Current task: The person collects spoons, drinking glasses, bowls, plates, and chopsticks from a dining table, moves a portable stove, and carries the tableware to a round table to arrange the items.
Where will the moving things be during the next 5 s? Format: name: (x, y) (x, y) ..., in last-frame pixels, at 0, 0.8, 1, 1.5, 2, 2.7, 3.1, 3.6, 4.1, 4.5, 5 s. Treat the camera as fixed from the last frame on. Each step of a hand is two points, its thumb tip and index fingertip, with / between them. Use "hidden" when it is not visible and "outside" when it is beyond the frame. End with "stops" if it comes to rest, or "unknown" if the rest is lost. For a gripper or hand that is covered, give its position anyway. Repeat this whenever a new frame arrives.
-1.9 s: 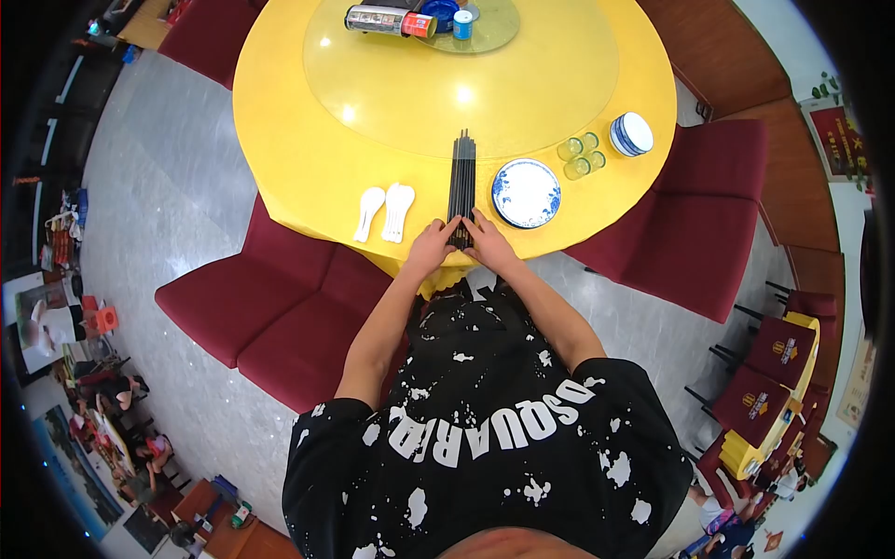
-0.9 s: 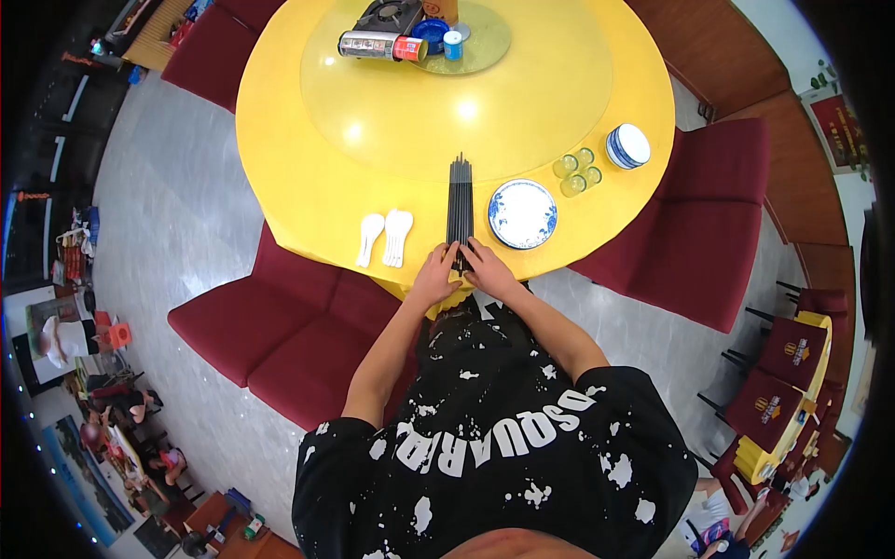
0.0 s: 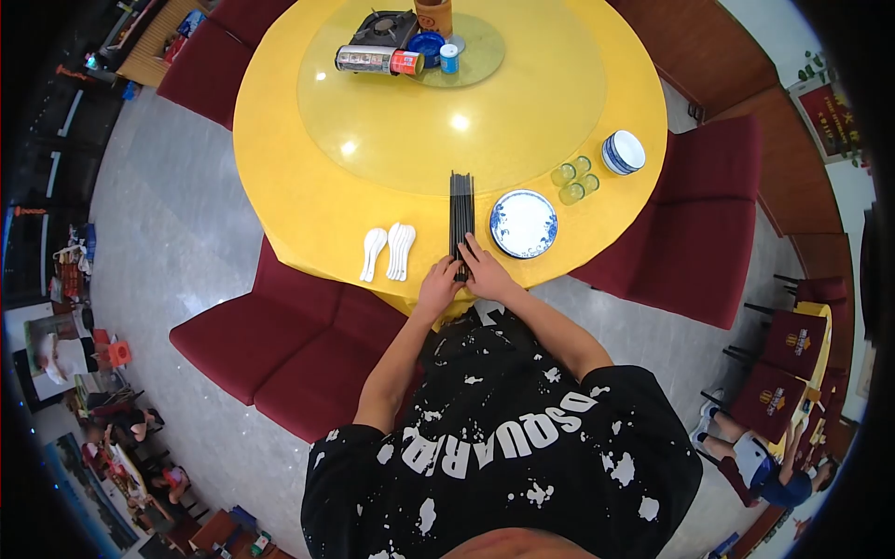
left hand: (461, 284)/(460, 261) (459, 284)/(458, 249) (458, 284)/(457, 250) (458, 285)/(457, 252) (459, 283)/(457, 251) (452, 283)/(457, 254) (455, 283)/(458, 254) (462, 287)/(457, 255) (549, 236)/(549, 215) (580, 242)/(577, 229) (533, 409)/(539, 408)
right hand: (471, 280)/(463, 245) (466, 286)/(467, 243) (470, 289)/(468, 241) (471, 287)/(464, 246) (470, 283)/(467, 245) (474, 285)/(468, 250) (474, 286)/(468, 252) (487, 287)/(486, 265) (597, 204)/(609, 189) (605, 234)/(603, 223) (589, 301)/(590, 297)

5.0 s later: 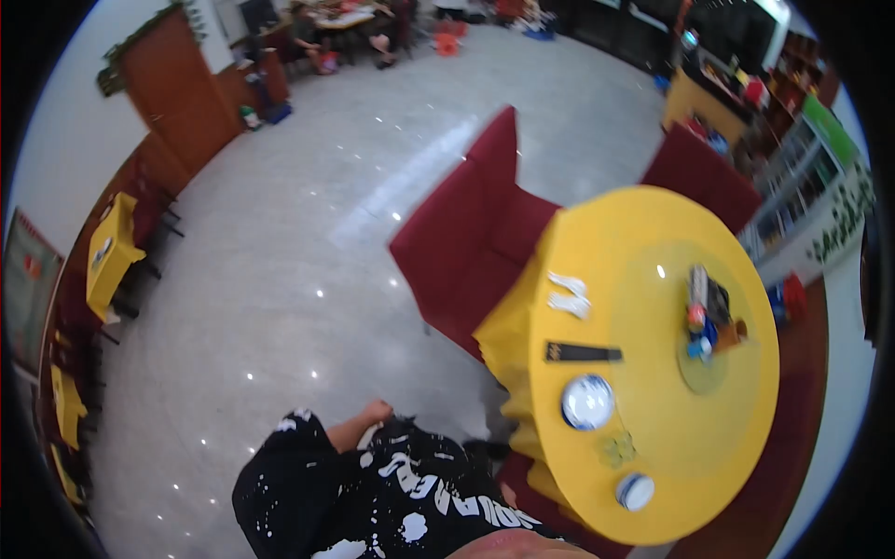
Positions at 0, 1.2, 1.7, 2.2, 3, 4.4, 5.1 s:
left hand: (392, 410)/(389, 416) (209, 385)/(210, 390) (143, 337)/(146, 338) (130, 316)/(131, 318) (87, 270)/(85, 268) (86, 260)/(86, 257) (89, 261)/(88, 259)
right hand: (491, 477)/(491, 479) (206, 310)/(210, 311) (181, 267)/(183, 269) (142, 261)/(143, 262) (87, 267)/(88, 264) (87, 257)/(88, 252) (90, 259)/(90, 254)

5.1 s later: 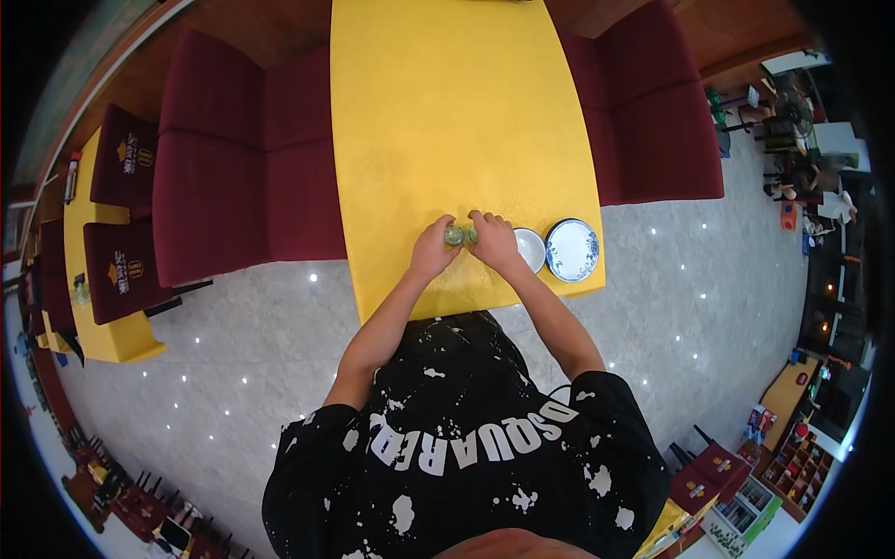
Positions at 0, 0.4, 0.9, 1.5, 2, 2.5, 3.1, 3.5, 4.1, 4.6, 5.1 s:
pair of clear drinking glasses: (453, 236) (455, 237) (434, 254) (429, 257) (429, 256) (434, 276) (560, 384) (631, 430) (645, 507) (658, 508) (656, 536)
pair of clear drinking glasses: (468, 235) (470, 234) (455, 243) (461, 242) (453, 238) (474, 291) (581, 416) (605, 475) (605, 521) (632, 537) (634, 552)
left hand: (460, 246)/(451, 220) (460, 244)/(453, 220) (440, 261)/(434, 238) (437, 263)/(429, 240) (438, 263)/(429, 240) (453, 296)/(444, 277) (573, 408)/(571, 396) (635, 449)/(636, 441) (645, 517)/(646, 514) (659, 518)/(659, 513) (656, 543)/(656, 540)
right hand: (473, 244)/(472, 211) (474, 244)/(472, 206) (460, 256)/(455, 226) (451, 252)/(467, 226) (449, 251)/(464, 230) (475, 307)/(496, 285) (586, 434)/(596, 428) (616, 483)/(613, 485) (619, 525)/(612, 529) (640, 542)/(635, 544) (642, 555)/(637, 557)

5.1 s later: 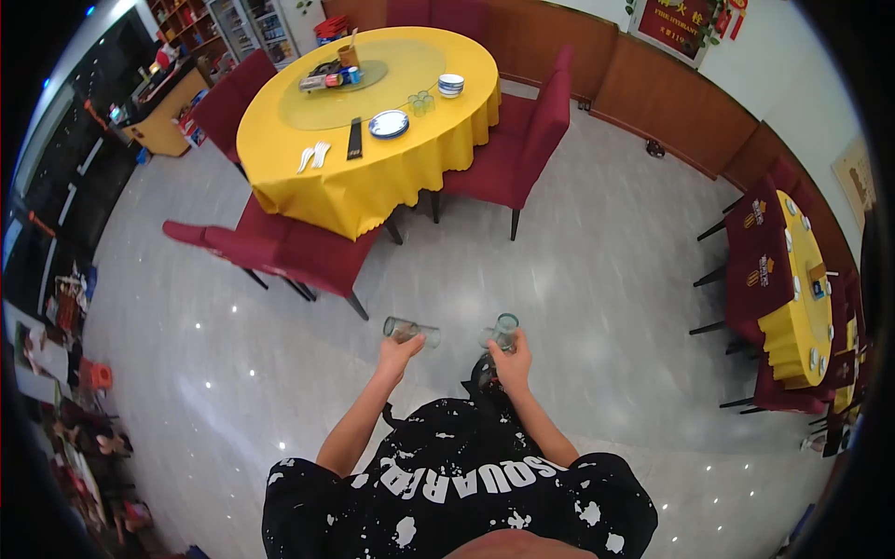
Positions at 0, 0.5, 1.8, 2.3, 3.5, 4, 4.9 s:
pair of clear drinking glasses: (410, 333) (424, 134) (421, 91) (426, 105) (427, 101) (424, 104) hidden
pair of clear drinking glasses: (502, 333) (473, 120) (429, 90) (438, 108) (438, 104) (437, 106) hidden
left hand: (422, 337)/(416, 330) (435, 144)/(427, 145) (431, 99)/(413, 102) (439, 118)/(416, 112) (439, 114)/(417, 109) (435, 127)/(424, 124) (530, 365)/(530, 357)
right hand: (489, 342)/(506, 325) (466, 124)/(476, 118) (428, 94)/(431, 86) (446, 113)/(444, 104) (443, 110)/(444, 98) (463, 117)/(458, 110) (402, 334)/(402, 331)

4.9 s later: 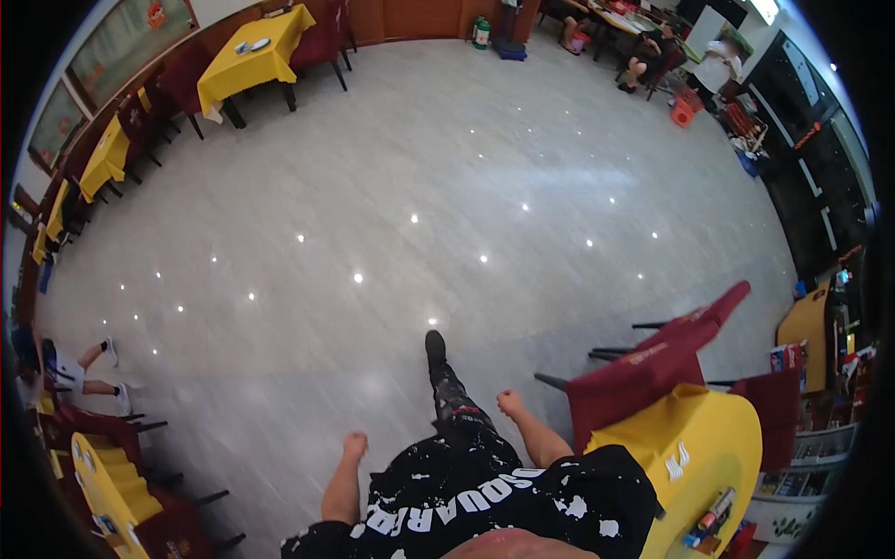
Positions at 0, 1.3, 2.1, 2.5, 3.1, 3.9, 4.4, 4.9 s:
stack of blue-and-white bowls: (242, 48) (242, 48) (242, 48) (241, 48) (253, 38) (259, 40) (258, 37) (265, 43)
left hand: (364, 434)/(367, 441) (275, 106)/(278, 110) (235, 56)/(236, 59) (233, 48)/(236, 50) (248, 38)/(252, 40) (257, 31)/(259, 34) (260, 28)/(263, 29) (270, 30)/(270, 32)
right hand: (497, 395)/(498, 397) (356, 109)/(359, 111) (251, 36)/(252, 40) (242, 40)/(247, 42) (254, 28)/(258, 31) (271, 32)/(270, 38) (267, 30)/(269, 38) (274, 40)/(274, 47)

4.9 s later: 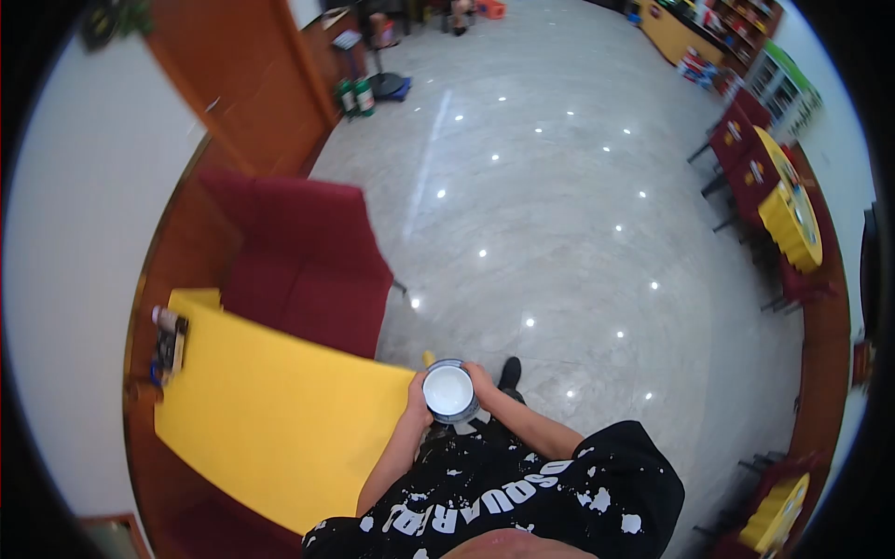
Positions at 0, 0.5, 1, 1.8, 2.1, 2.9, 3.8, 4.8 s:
stack of blue-and-white bowls: (447, 390) (606, 327) (708, 265) (773, 242) (789, 234) (804, 213) stops
stack of blue-and-white plates: (452, 393) (603, 332) (705, 268) (772, 243) (788, 235) (805, 215) stops
left hand: (426, 371)/(444, 369) (617, 298)/(626, 305) (724, 240)/(726, 251) (784, 229)/(785, 235) (797, 221)/(798, 226) (807, 205)/(808, 210) (804, 202)/(804, 206) (803, 201)/(801, 202)
right hand: (462, 363)/(460, 369) (623, 317)/(611, 323) (717, 269)/(706, 270) (777, 249)/(769, 253) (792, 240)/(785, 243) (809, 215)/(806, 220) stops

